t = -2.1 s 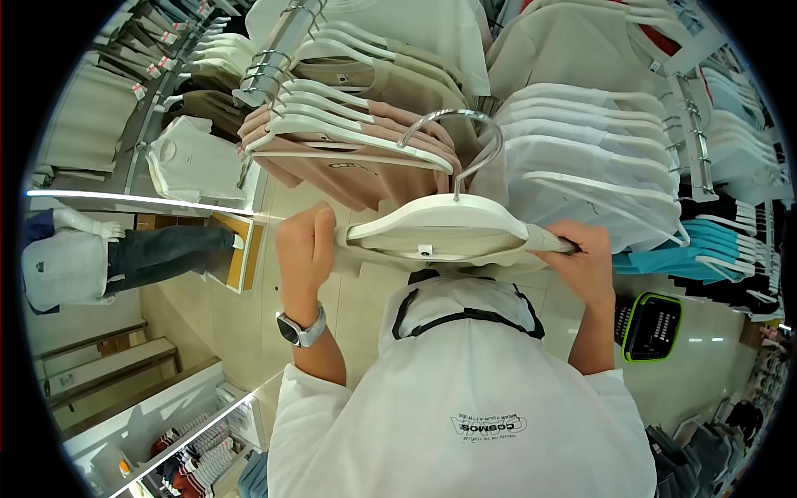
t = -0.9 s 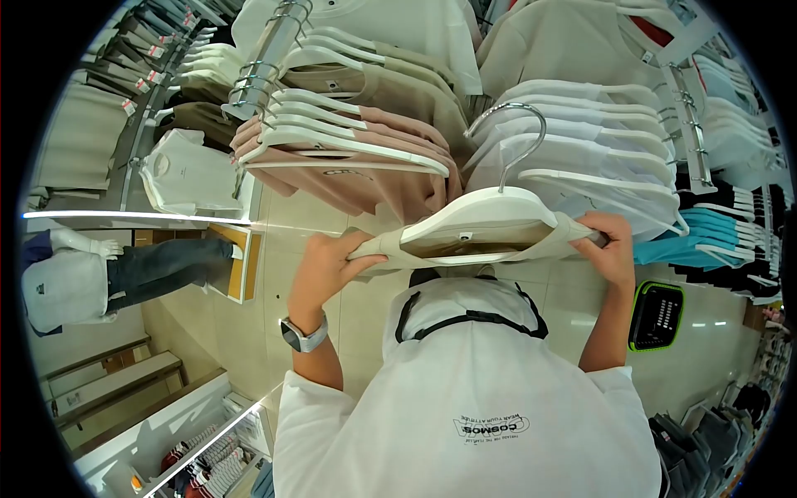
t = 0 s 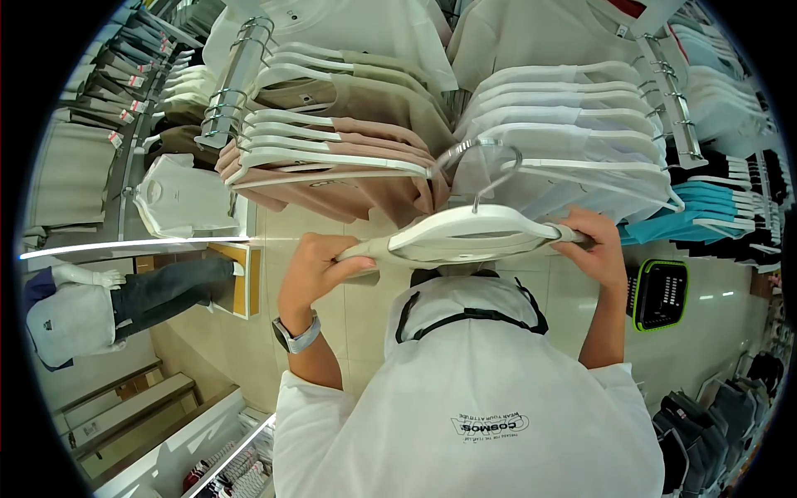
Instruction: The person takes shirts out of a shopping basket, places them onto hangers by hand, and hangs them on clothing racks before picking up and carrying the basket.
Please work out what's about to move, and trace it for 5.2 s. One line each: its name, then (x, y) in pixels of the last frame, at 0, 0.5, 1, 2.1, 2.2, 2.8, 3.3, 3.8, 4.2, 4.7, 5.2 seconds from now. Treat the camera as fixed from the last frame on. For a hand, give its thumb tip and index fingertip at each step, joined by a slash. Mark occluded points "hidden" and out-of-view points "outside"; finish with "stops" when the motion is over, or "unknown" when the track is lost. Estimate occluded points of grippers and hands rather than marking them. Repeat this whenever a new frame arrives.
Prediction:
beige T-shirt on a white hanger: (467, 243) (500, 238) (530, 216) (315, 114) (320, 112) (388, 121) stops
left hand: (373, 264)/(357, 255) (369, 254)/(372, 238) (370, 156)/(382, 120) (376, 182)/(368, 155) (378, 184)/(369, 154) (485, 227)/(500, 199) (638, 361)/(635, 351) (689, 340)/(684, 341) (709, 329)/(703, 331) (681, 329)/(678, 333) (654, 316)/(649, 316)
right hand: (557, 245)/(559, 231) (602, 248)/(606, 236) (635, 257)/(640, 246) (358, 117)/(364, 108) (366, 118)/(372, 108) (502, 216)/(497, 216) (645, 347)/(638, 361) (694, 332)/(694, 346) (714, 322)/(714, 336) (689, 325)/(684, 333) (658, 313)/(656, 313)

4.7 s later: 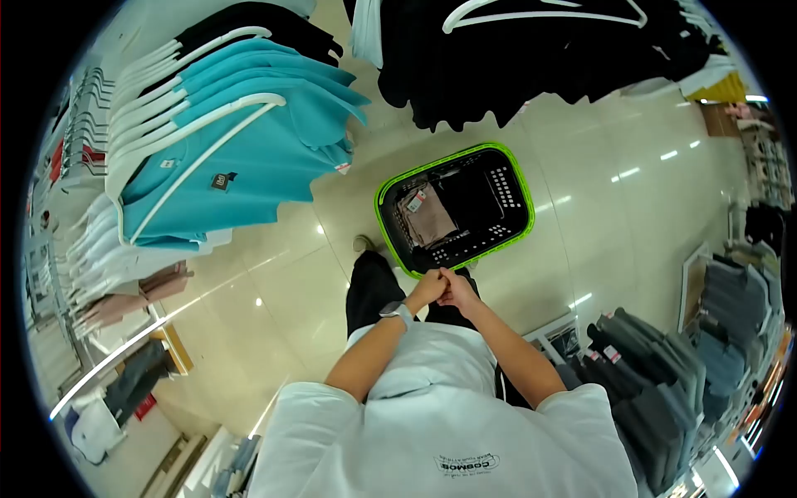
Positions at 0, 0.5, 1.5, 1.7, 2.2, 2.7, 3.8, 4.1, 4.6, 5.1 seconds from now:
pink T-shirt: (426, 214) (426, 214) (460, 261) (464, 298) (424, 321) (276, 383) (139, 378) (121, 365) (113, 367) (114, 385)
left hand: (447, 273)/(447, 281) (440, 253)/(435, 253) (491, 336)/(485, 336) (466, 405)/(450, 398) (345, 385)/(342, 385) (244, 411)/(241, 390) (137, 389)/(136, 383) (126, 382)/(122, 377) (104, 380)/(110, 383) (106, 397)/(109, 397)
right hand: (443, 267)/(438, 285) (455, 242)/(453, 242) (465, 231)/(436, 234) (479, 239)/(455, 238) (493, 233)/(474, 221) (289, 408)/(271, 378) (121, 383)/(121, 378) (101, 356)/(99, 355) (102, 349)/(96, 347) (113, 380)/(109, 375)

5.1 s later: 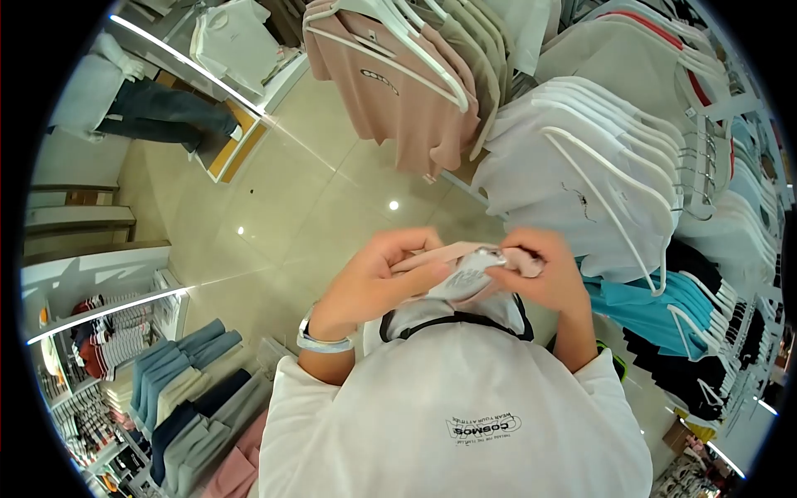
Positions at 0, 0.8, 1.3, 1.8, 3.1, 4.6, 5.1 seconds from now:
pink T-shirt: (461, 264) (372, 99) (309, 31) outside outside (267, 35) (315, 22)
white plastic hanger: (389, 47) (389, 47) (389, 47) (387, 37) (419, 87) (398, 62) (329, 53)
left hand: (443, 269)/(440, 275) (303, 148)/(315, 136) (275, 82)/(276, 80) (271, 56)/(258, 57) (274, 35)/(281, 40) (352, 34)/(325, 35) (270, 15)/(262, 32)
right hand: (497, 273)/(506, 253) (478, 134)/(462, 120) (406, 53)/(410, 53) (374, 12)/(382, 4) (500, 51)/(522, 64) (324, 124)/(328, 110) (487, 74)/(444, 77)

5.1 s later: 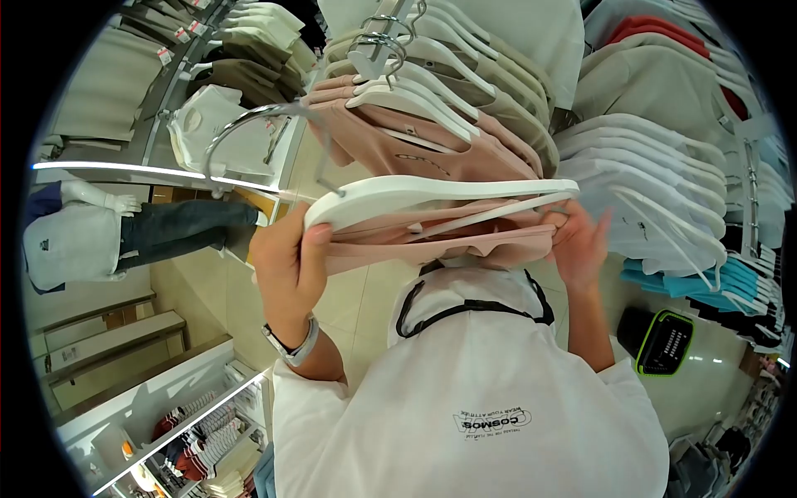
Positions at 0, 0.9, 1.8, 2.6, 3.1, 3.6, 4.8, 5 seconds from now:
pink T-shirt: (430, 243) (444, 256) (430, 202) (418, 180) (422, 176) (402, 169) stops
white plastic hanger: (398, 199) (402, 247) (406, 121) (408, 121) (408, 121) (408, 121) hidden hidden
left hand: (332, 218)/(322, 230) (372, 256)/(339, 245) (312, 119)/(316, 140) (292, 145)/(289, 148) (324, 196)/(318, 202) (584, 348)/(574, 348) (707, 378)/(701, 377) (705, 382)/(700, 383)
right hand: (590, 207)/(544, 212) (511, 235)/(511, 205) (488, 180)/(500, 175) (533, 204)/(538, 200) (548, 251)/(549, 251) (597, 349)/(587, 362) (708, 374)/(705, 372) (707, 375)/(702, 372)

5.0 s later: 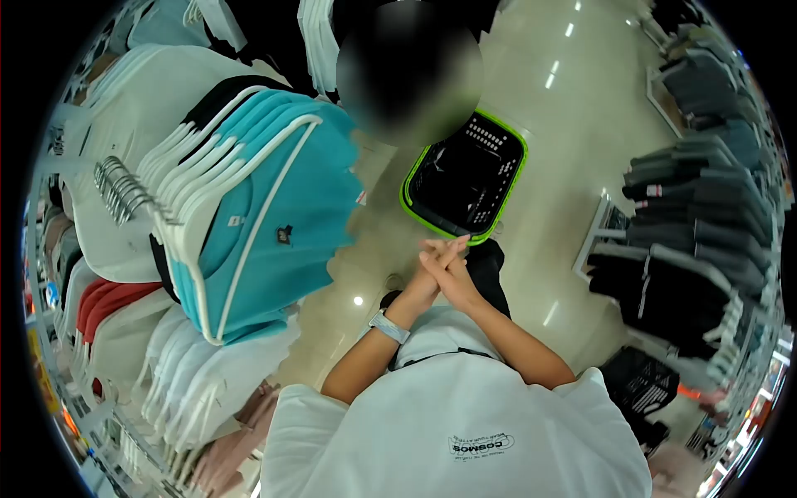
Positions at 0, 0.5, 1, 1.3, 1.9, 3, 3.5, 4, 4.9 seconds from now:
black T-shirt: (458, 181) (458, 181) (461, 178) (461, 179) (481, 166) (535, 98) (569, 63) (590, 75) (614, 8)
left hand: (450, 247)/(463, 239) (508, 186)/(519, 189) (471, 187)/(471, 190) (462, 187)/(465, 196) (504, 190)/(495, 175) (529, 100)/(505, 89) (563, 57)/(554, 49) (582, 81)/(581, 81) (625, 18)/(629, 21)
right hand: (426, 255)/(426, 252) (496, 188)/(500, 200) (475, 173)/(479, 181) (474, 166)/(472, 174) (519, 179)/(503, 192) (567, 113)/(549, 80) (624, 95)/(617, 95) (614, 74)/(617, 58) (630, 7)/outside

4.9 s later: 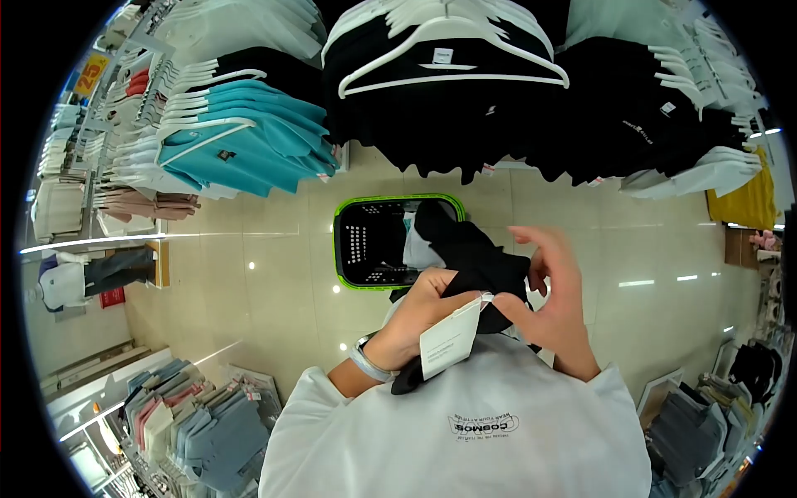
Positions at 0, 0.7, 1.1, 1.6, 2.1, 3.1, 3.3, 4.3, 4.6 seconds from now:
black T-shirt: (476, 268) (525, 287) (488, 265) (502, 241) (518, 235) (515, 242) (494, 236) (432, 254) (404, 271)
left hand: (485, 295)/(487, 306) (469, 300)/(473, 295) (457, 245)/(464, 255) (403, 264)/(415, 246) (425, 272)/(436, 251) (437, 311)/(462, 267) (428, 297)/(456, 235) (353, 266)/(342, 266) (338, 293)/(325, 287)
right hand: (497, 295)/(513, 254) (577, 249)/(567, 253) (519, 319)/(526, 263) (552, 224)/(555, 212) (572, 220)/(573, 200) (588, 193)/(584, 191) (543, 210)/(542, 206) (530, 240)/(525, 234) (528, 259)/(519, 251)

